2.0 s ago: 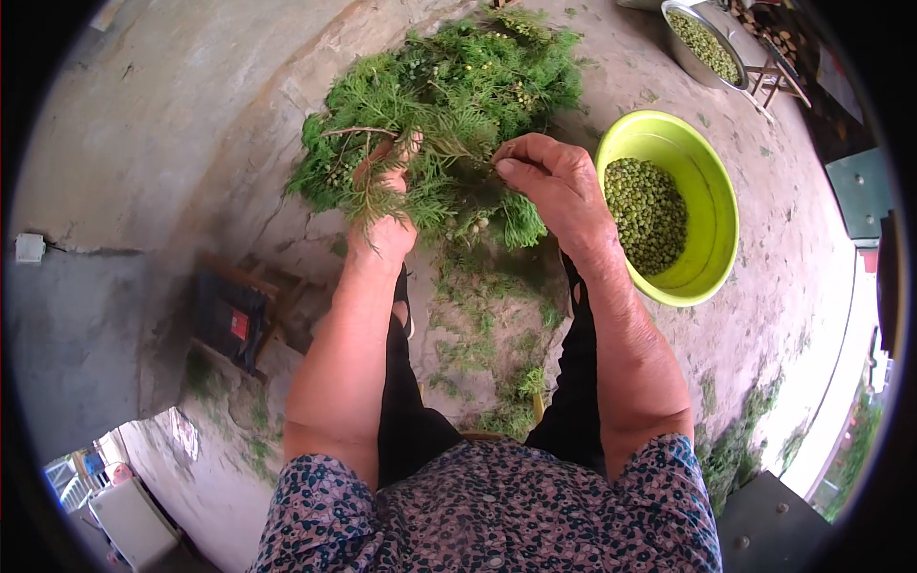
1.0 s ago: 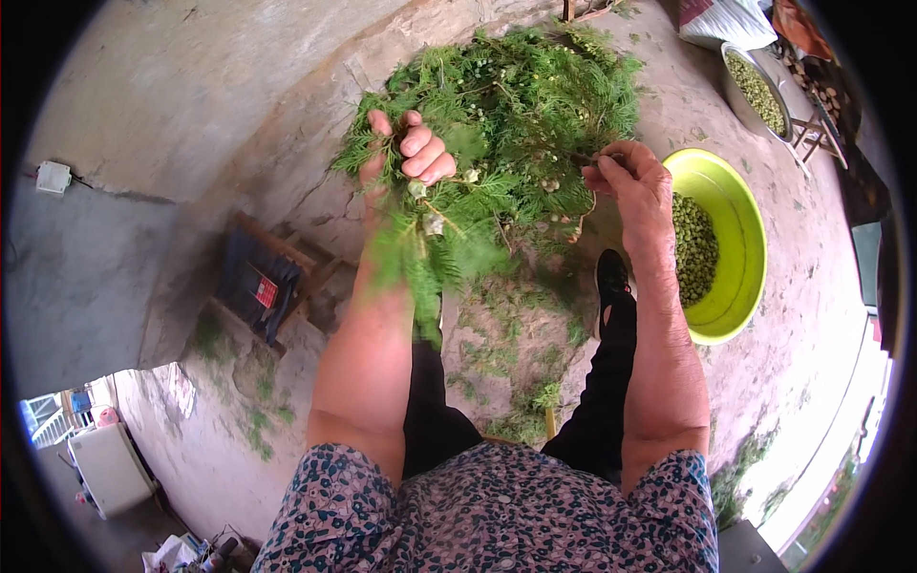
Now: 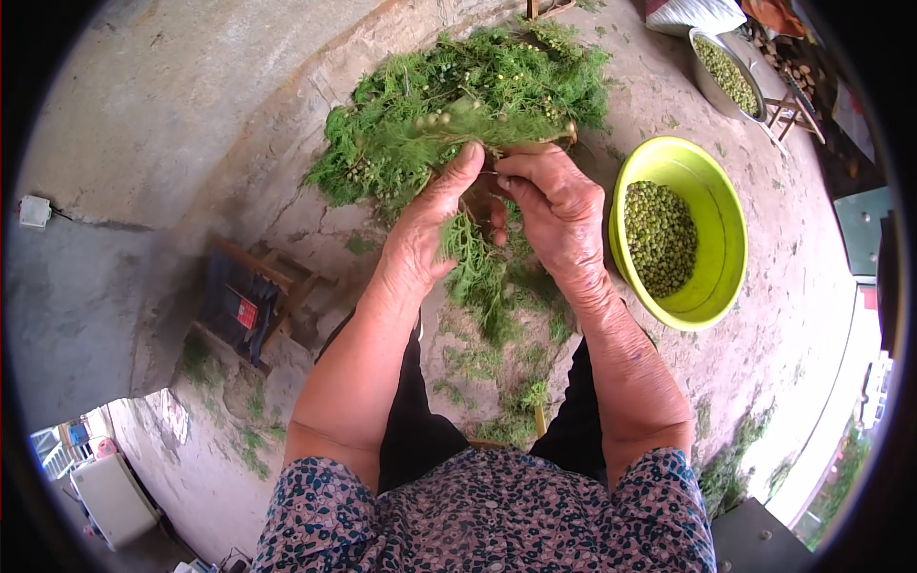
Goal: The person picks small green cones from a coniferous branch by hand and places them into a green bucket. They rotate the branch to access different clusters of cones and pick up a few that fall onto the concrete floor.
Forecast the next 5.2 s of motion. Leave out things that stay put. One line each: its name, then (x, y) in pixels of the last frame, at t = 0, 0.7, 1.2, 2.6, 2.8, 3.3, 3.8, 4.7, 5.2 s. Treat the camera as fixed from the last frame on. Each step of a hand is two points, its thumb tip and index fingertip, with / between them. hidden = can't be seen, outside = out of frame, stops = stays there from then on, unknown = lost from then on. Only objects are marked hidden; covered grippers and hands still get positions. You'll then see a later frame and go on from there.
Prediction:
conifer branch with cones: (451, 143) (406, 145) (394, 137) (420, 135) (392, 128) (366, 129) (391, 124) (424, 130) (480, 151)
left hand: (467, 143)/(503, 171) (395, 127)/(426, 127) (378, 124)/(404, 126) (396, 132)/(439, 132) (364, 129)/(401, 125) (339, 122)/(370, 112) (360, 124)/(394, 118) (401, 135)/(442, 135) (515, 203)/(512, 191)
right hand: (510, 187)/(502, 170) (490, 196)/(486, 181) (460, 222)/(455, 201) (505, 162)/(503, 177) (560, 131)/(546, 145) (454, 239)/(452, 217) (499, 184)/(484, 193) (592, 140)/(568, 141) (533, 161)/(514, 173)

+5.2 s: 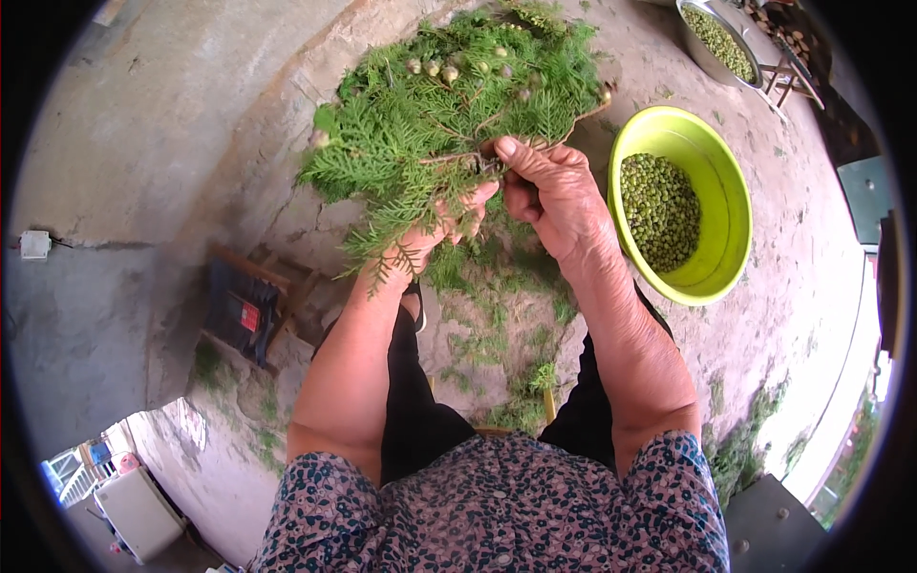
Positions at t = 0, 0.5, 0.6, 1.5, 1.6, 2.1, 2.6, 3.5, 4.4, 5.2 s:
conifer branch with cones: (451, 136) (459, 146) (464, 128) (574, 119) (573, 120) (581, 163) (521, 144) (488, 147) (477, 155) (506, 183)
small leafy conifer sprig: hidden hidden hidden (417, 222) (393, 210) (667, 237) hidden hidden hidden hidden
left hand: (490, 186)/(490, 173) (494, 199)/(490, 186) (459, 201)/(481, 179) (371, 122)/(425, 124) (359, 134)/(381, 137) (657, 297)/(658, 250) (514, 175)/(516, 158) (492, 158)/(503, 164) (482, 157)/(492, 151) (506, 168)/(511, 175)
right hand: (507, 141)/(490, 154) (489, 158)/(482, 158) (510, 139)/(503, 146) (582, 115)/(580, 118) (578, 127)/(575, 137) (551, 170)/(546, 172) (496, 184)/(496, 204) (456, 229)/(460, 218) (690, 143)/(691, 128) (515, 178)/(520, 153)

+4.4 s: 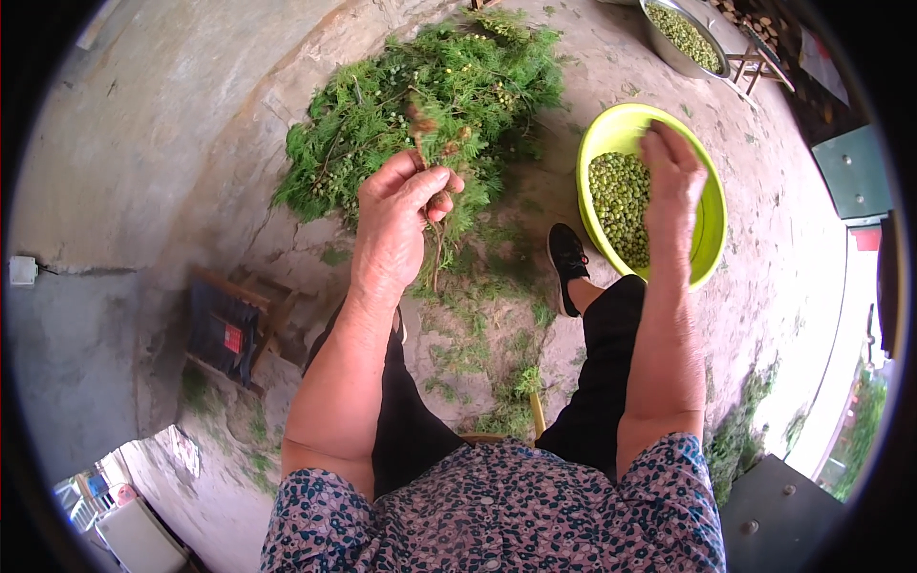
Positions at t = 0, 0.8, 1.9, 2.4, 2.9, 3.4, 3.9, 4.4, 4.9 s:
conifer branch with cones: (437, 165) (467, 190) (475, 187) (471, 195) (477, 210) (476, 215) (476, 215) (482, 228) (467, 210)
left hand: (442, 167)/(451, 160) (466, 175)/(472, 182) (486, 184)/(485, 171) (473, 178)/(473, 165) (463, 182)/(465, 173) (472, 188)/(473, 182) (475, 189)/(476, 180) (472, 195)/(473, 187) (428, 161)/(433, 154)
right hand: (651, 135)/(653, 121) (475, 184)/(479, 159) (487, 173)/(490, 158) (487, 175)/(489, 169) (508, 162)/(501, 161) (493, 167)/(485, 183) (529, 151)/(514, 157) (549, 149)/(536, 153) (691, 164)/(698, 150)

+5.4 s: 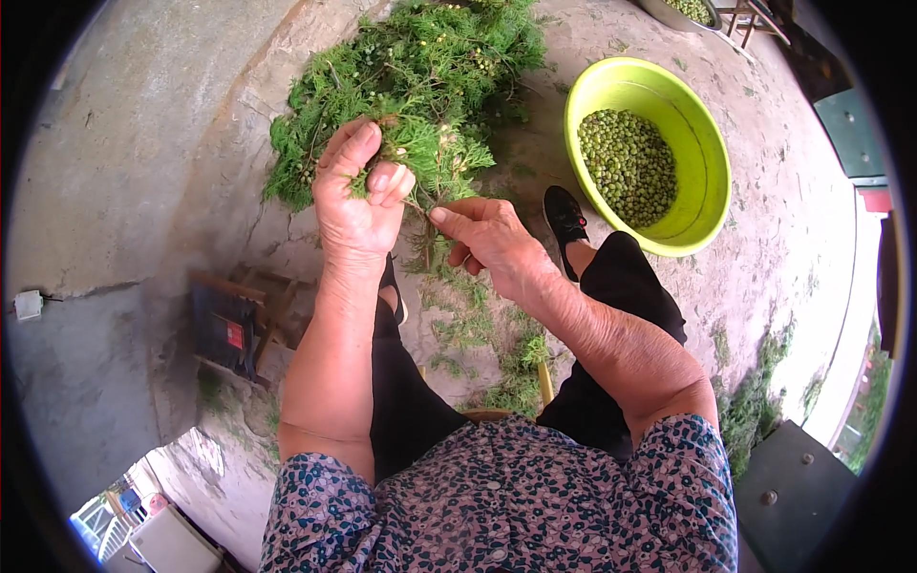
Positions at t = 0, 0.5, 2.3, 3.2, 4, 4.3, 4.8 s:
conifer branch with cones: (423, 172) (472, 170) (443, 187) (448, 183) (451, 198) (456, 204) (468, 223)
left hand: (364, 127)/(371, 127) (487, 215)/(497, 202) (428, 156)/(432, 155) (442, 151)/(444, 142) (444, 151)/(445, 162) (456, 156)/(434, 179) (482, 177)/(460, 186)
right hand: (436, 210)/(437, 224) (477, 187)/(456, 192) (434, 154)/(439, 123) (587, 67)/(593, 54) (507, 99)/(496, 90) (586, 82)/(579, 62) (510, 127)/(493, 104)

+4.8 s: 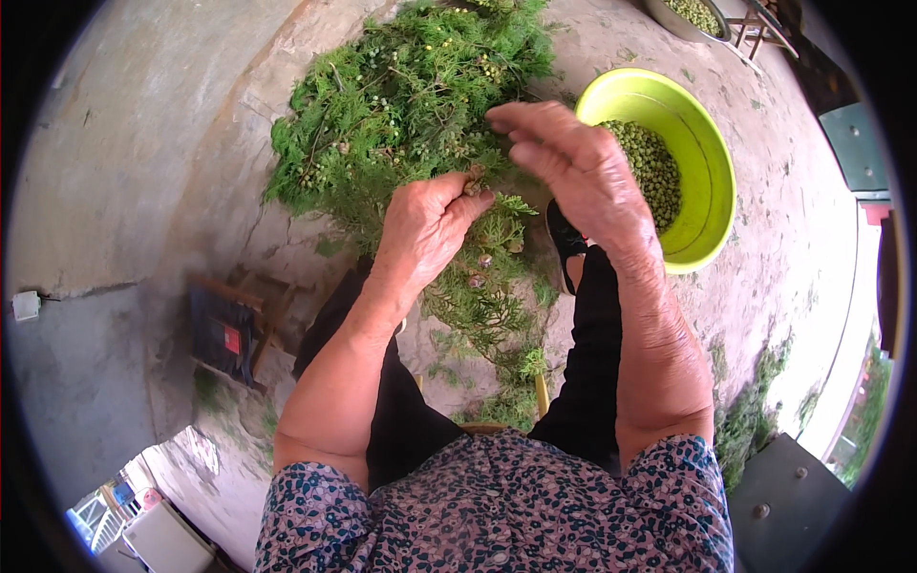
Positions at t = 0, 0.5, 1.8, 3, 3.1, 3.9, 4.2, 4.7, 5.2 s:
conifer branch with cones: (473, 244) (473, 245) (459, 238) (458, 221) (469, 220) (436, 171) (427, 194) (480, 233) (437, 218)
left hand: (488, 196)/(465, 204) (485, 201)/(473, 200) (473, 192)/(460, 198) (467, 158)/(453, 152) (468, 156)/(444, 139) (369, 141)/(364, 130) (407, 152)/(409, 149) (463, 197)/(466, 185) (327, 167)/(351, 159)
right hand: (521, 147)/(504, 121) (485, 163)/(474, 159) (490, 169)/(494, 128) (449, 204)/(455, 176) (461, 184)/(458, 172) (503, 154)/(501, 142) (480, 144)/(482, 117) (507, 143)/(497, 151) (544, 266)/(534, 265)

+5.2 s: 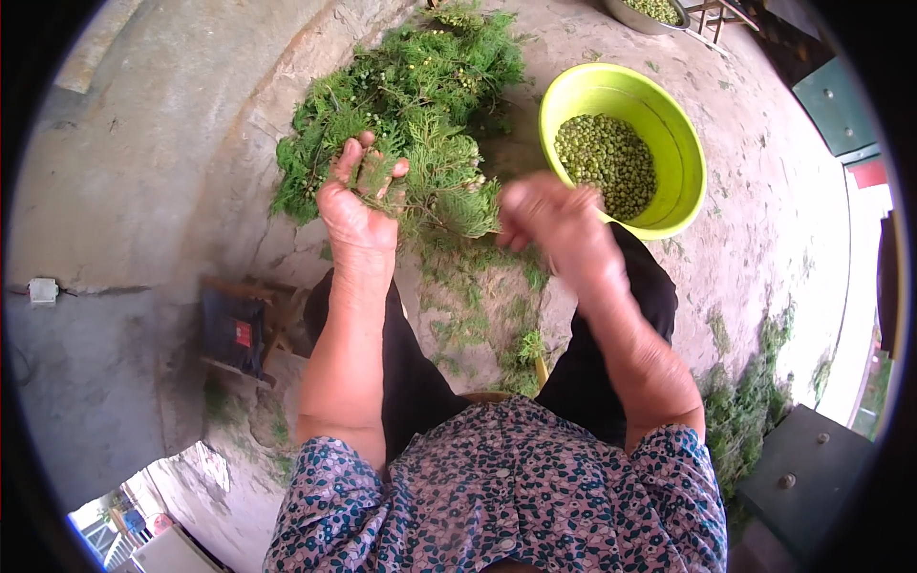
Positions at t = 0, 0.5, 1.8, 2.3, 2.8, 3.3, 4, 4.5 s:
conifer branch with cones: (423, 179) (387, 294) (434, 368) (436, 370) (438, 366) stops
left hand: (336, 142)/(354, 137) (270, 285)/(294, 306) (448, 356)/(443, 338) (441, 357)/(438, 350) (455, 358)/(449, 346) (451, 349)/(445, 335) (442, 352)/(442, 347) (447, 356)/(448, 344)
right hand: (508, 199)/(503, 205) (408, 320)/(402, 306) (456, 366)/(465, 338) (532, 286)/(524, 283) (480, 324)/(470, 319) (471, 321)/(464, 318) (568, 258)/(562, 248) (590, 241)/(584, 226)

